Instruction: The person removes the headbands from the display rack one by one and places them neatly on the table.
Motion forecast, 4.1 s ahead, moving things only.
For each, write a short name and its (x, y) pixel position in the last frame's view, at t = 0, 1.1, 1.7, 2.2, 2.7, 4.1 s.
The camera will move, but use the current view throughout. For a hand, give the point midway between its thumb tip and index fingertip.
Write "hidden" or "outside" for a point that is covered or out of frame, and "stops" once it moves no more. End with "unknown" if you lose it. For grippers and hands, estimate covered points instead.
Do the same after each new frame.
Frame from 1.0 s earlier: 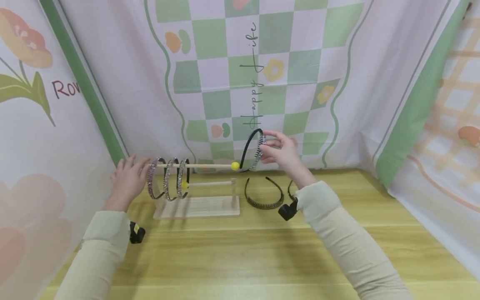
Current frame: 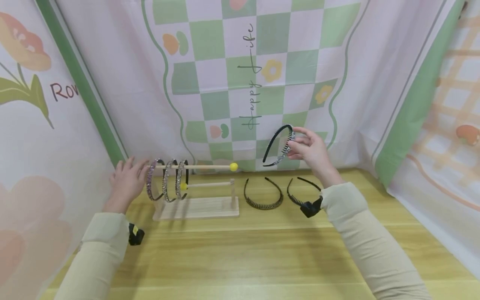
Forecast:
black toothed headband with silver-blue rhinestones: (279, 146) (308, 153) (323, 159) (334, 165) (341, 173) (348, 190)
right hand: (300, 135) (329, 144) (346, 149) (357, 158) (363, 165) (367, 192)

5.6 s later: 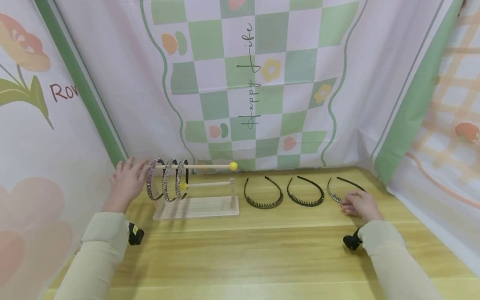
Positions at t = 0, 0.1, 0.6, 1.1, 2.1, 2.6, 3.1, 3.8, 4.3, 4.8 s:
right hand: (356, 194) (355, 193) (349, 184) (335, 170) (305, 154) (290, 149) (274, 145) (252, 143) (234, 145) (218, 148)

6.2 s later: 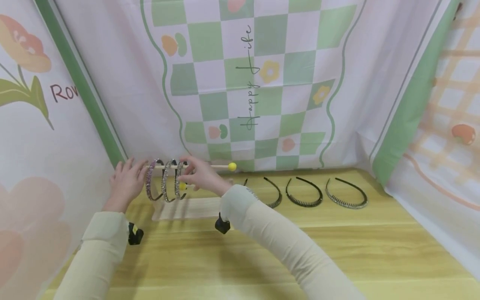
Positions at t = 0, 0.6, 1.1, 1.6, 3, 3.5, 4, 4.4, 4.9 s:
black toothed headband with silver rhinestones: (180, 180) (180, 180) (183, 179) (190, 175) (215, 160) (230, 158) (240, 160) (248, 163) (259, 173)
right hand: (188, 169) (184, 173) (189, 171) (197, 166) (230, 150) (245, 149) (258, 151) (267, 155) (279, 165)

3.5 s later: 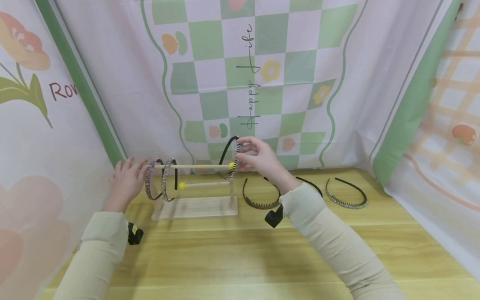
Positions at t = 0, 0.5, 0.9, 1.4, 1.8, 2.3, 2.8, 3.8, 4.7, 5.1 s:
black toothed headband with silver rhinestones: (230, 157) (240, 160) (249, 163) (259, 173) (266, 182) (268, 195) (267, 205) (269, 227) (271, 235) (272, 235)
right hand: (246, 149) (258, 150) (268, 155) (280, 164) (285, 173) (285, 187) (284, 197) (293, 234) (287, 251) (285, 249)

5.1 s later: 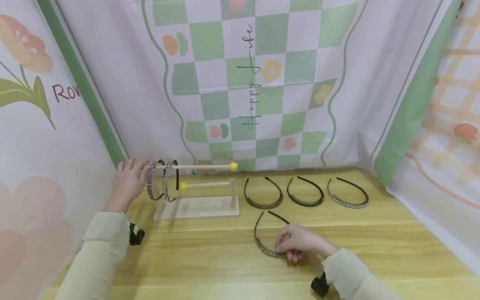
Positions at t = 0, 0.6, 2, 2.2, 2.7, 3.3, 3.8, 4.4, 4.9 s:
right hand: (286, 249) (284, 223) (246, 160) (238, 157) (219, 154) (196, 159) (180, 167) (173, 170) (178, 173)

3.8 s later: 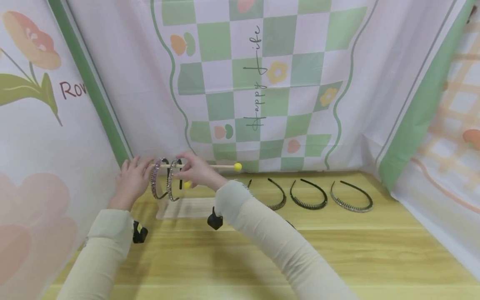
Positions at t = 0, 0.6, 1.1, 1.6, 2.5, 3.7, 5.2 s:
black toothed headband with pale rhinestones: (174, 179) (174, 180) (176, 180) (182, 177) (195, 164) (230, 157) (268, 160)
right hand: (185, 166) (178, 169) (183, 172) (189, 168) (206, 155) (245, 149) (287, 153)

